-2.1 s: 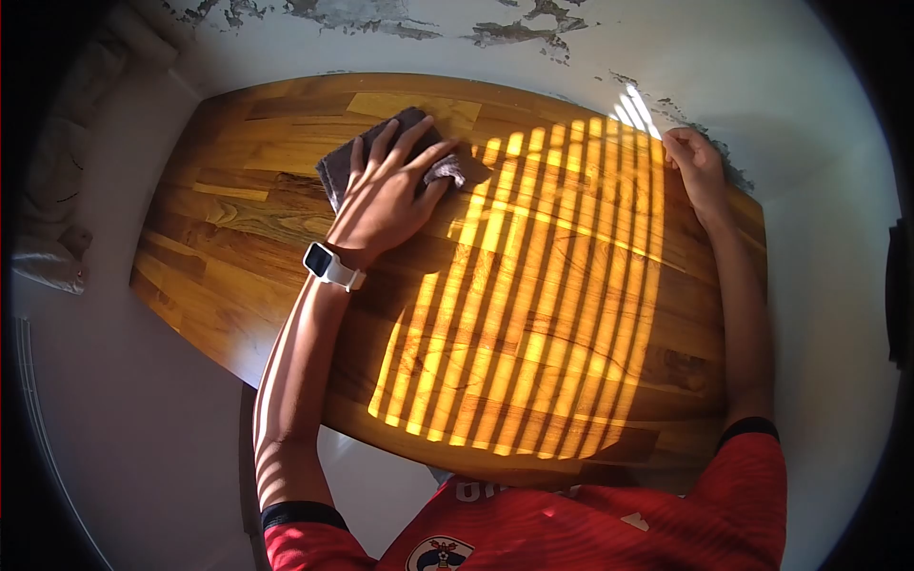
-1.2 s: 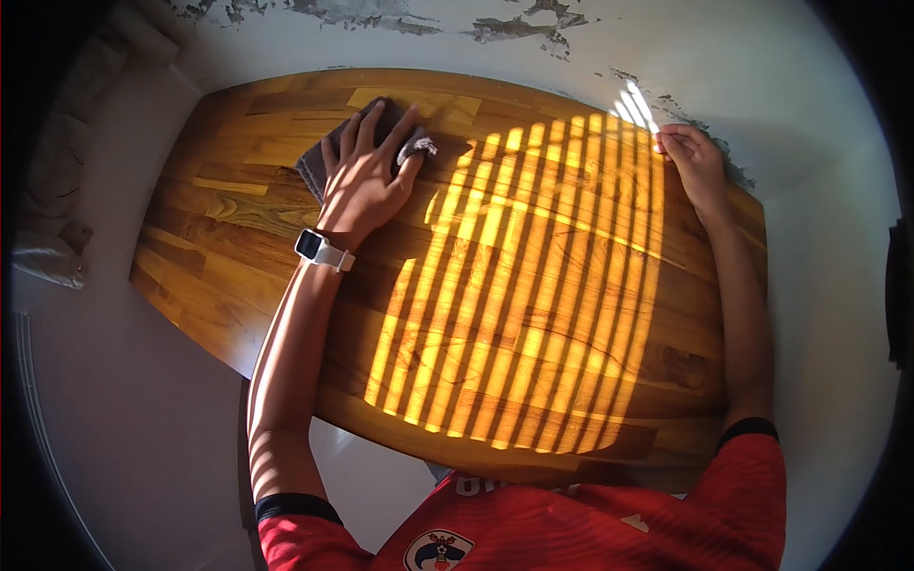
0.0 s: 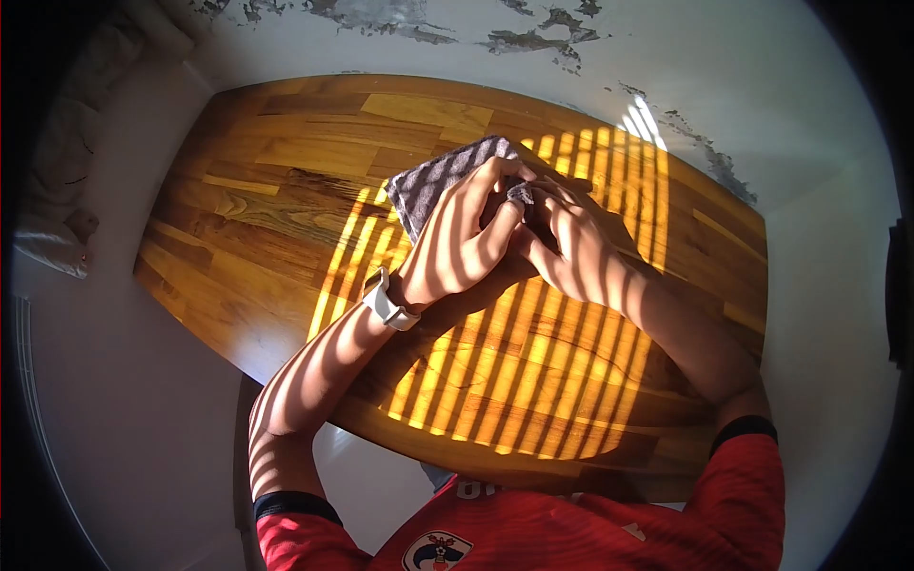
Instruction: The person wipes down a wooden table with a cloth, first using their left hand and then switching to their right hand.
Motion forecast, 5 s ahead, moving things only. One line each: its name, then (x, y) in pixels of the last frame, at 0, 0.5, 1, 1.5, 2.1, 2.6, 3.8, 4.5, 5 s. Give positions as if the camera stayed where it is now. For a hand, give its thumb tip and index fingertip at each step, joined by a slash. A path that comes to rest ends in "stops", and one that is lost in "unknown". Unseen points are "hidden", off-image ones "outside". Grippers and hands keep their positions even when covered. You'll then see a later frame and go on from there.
gray-purple folded cloth: (457, 191) (500, 186) (576, 145) (533, 198) (503, 183) (508, 164) (577, 252) (581, 270) (636, 299)
left hand: (517, 224)/(524, 194) (540, 224)/(544, 171) (465, 161)/(454, 136) (402, 148)/(383, 119) (343, 142)/(322, 122) (344, 143)/(322, 123) unknown
right hand: (514, 235)/(519, 204) (582, 167)/(567, 180) (549, 190)/(519, 147) (500, 252)/(456, 209) (455, 228)/(431, 186) (470, 205)/(458, 162) (531, 255)/(506, 200) (524, 290)/(510, 225) (592, 298)/(590, 240)

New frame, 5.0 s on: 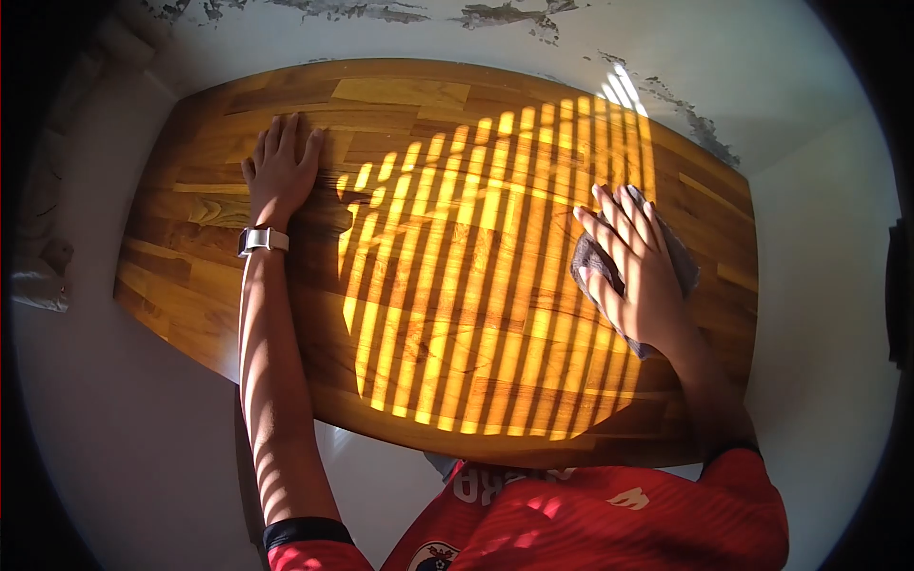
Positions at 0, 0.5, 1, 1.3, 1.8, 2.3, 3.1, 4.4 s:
gray-purple folded cloth: (634, 266) (636, 274) (620, 296) (590, 270) (577, 246) (576, 249) (576, 253) (580, 232)
right hand: (590, 267)/(582, 209) (592, 279)/(585, 221) (577, 297)/(568, 239) (545, 280)/(518, 228) (523, 281)/(498, 219) unknown

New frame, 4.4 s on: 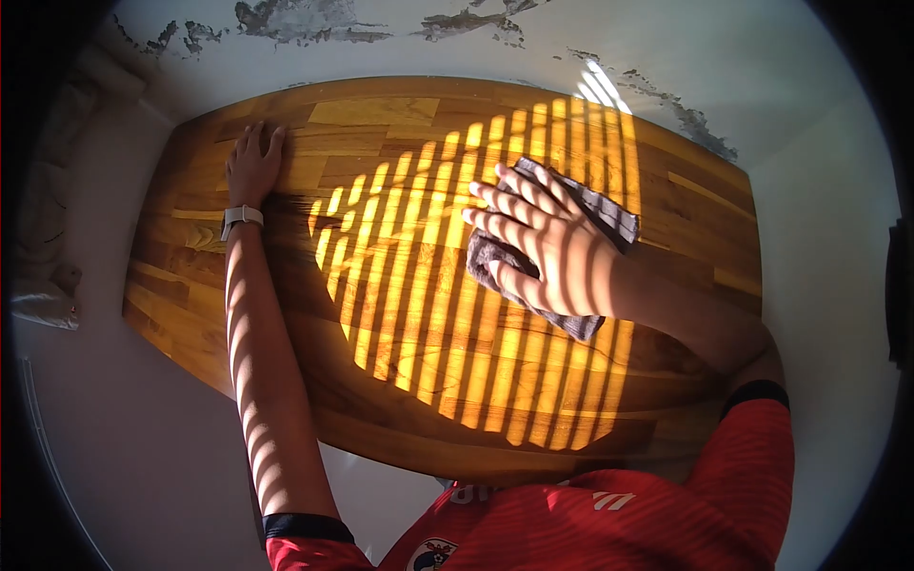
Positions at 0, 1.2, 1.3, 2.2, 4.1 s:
gray-purple folded cloth: (553, 246) (554, 247) (555, 249) (548, 249) (532, 290)
right hand: (497, 270)/(476, 209) (501, 293)/(471, 256) (503, 283)/(474, 251) (494, 290)/(472, 236) (479, 323)/(451, 286)

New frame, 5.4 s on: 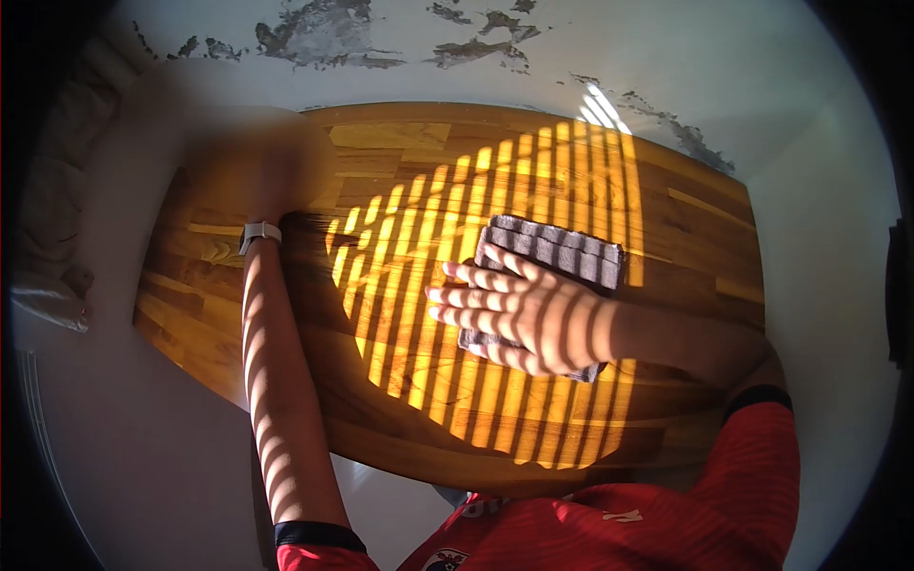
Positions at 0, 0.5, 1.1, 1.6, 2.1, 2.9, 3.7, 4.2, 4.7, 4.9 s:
gray-purple folded cloth: (544, 294) (547, 271) (539, 287) (535, 293) (535, 294) (562, 243) (580, 254) (584, 242) (585, 252) (570, 298)
right hand: (485, 333)/(449, 287) (483, 318)/(445, 269) (483, 337)/(443, 294) (490, 355)/(441, 319) (486, 358)/(440, 320) (509, 268)/(496, 234) (531, 292)/(505, 236) (538, 266)/(513, 210) (525, 296)/(503, 228) (512, 357)/(474, 290)

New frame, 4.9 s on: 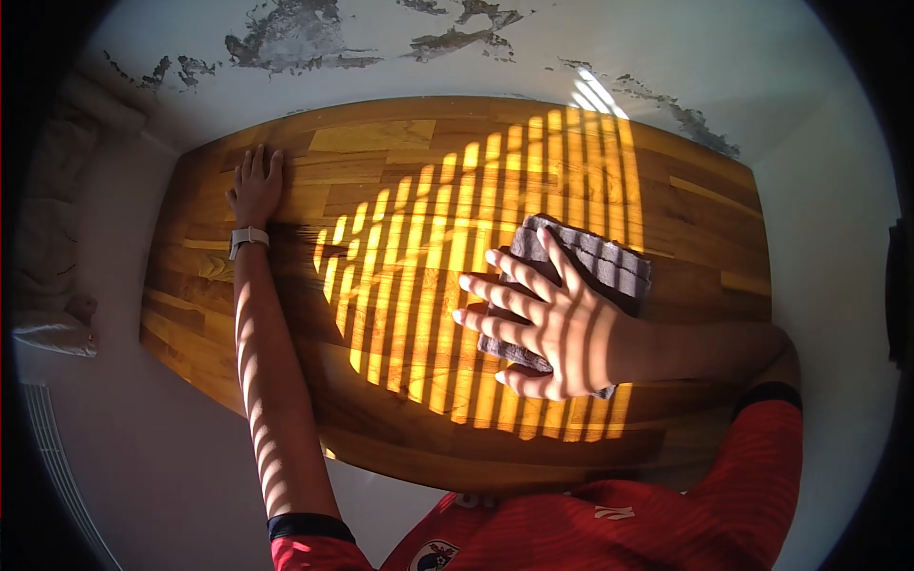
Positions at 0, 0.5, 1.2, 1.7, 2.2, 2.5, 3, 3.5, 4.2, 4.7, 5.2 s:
gray-purple folded cloth: (566, 303) (568, 285) (575, 255) (575, 256) (570, 277) (578, 247) (575, 252) (569, 271) (561, 277) (558, 294) (557, 287)
right hand: (507, 365)/(465, 298) (517, 327)/(483, 265) (521, 290)/(493, 234) (521, 287)/(493, 232) (515, 321)/(480, 267) (518, 282)/(486, 236) (518, 285)/(485, 243) (520, 308)/(483, 271) (509, 325)/(473, 286) (508, 339)/(472, 300) (510, 322)/(473, 272)

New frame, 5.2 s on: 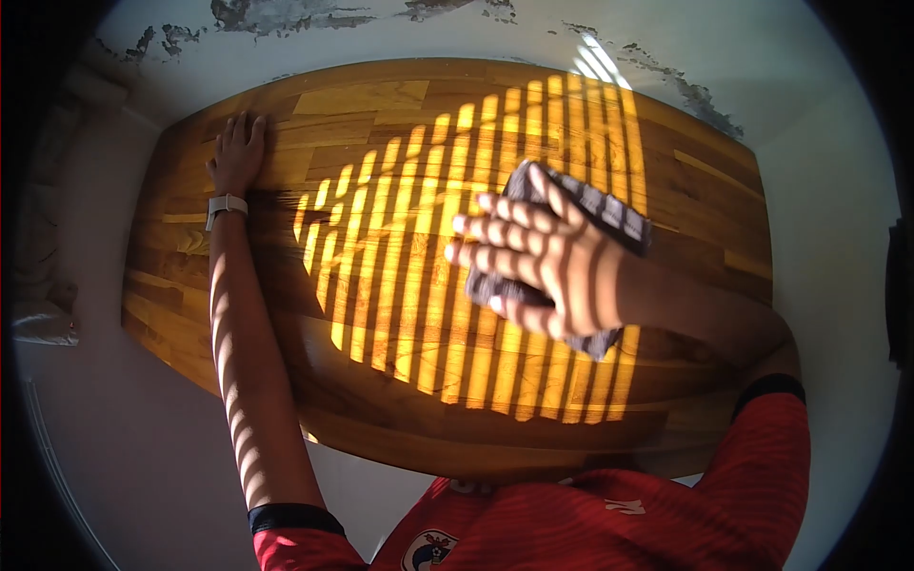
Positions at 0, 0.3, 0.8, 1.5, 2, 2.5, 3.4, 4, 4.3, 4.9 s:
gray-purple folded cloth: (558, 256) (553, 272) (553, 276) (574, 226) (583, 196) (577, 221) (580, 222) (576, 228) (575, 219) (576, 220)
right hand: (507, 293)/(467, 238) (503, 326)/(457, 275) (499, 334)/(454, 279) (513, 263)/(485, 200) (523, 223)/(499, 169) (521, 247)/(487, 201) (522, 243)/(498, 202) (517, 250)/(496, 201) (516, 244)/(493, 194) (519, 242)/(491, 194)

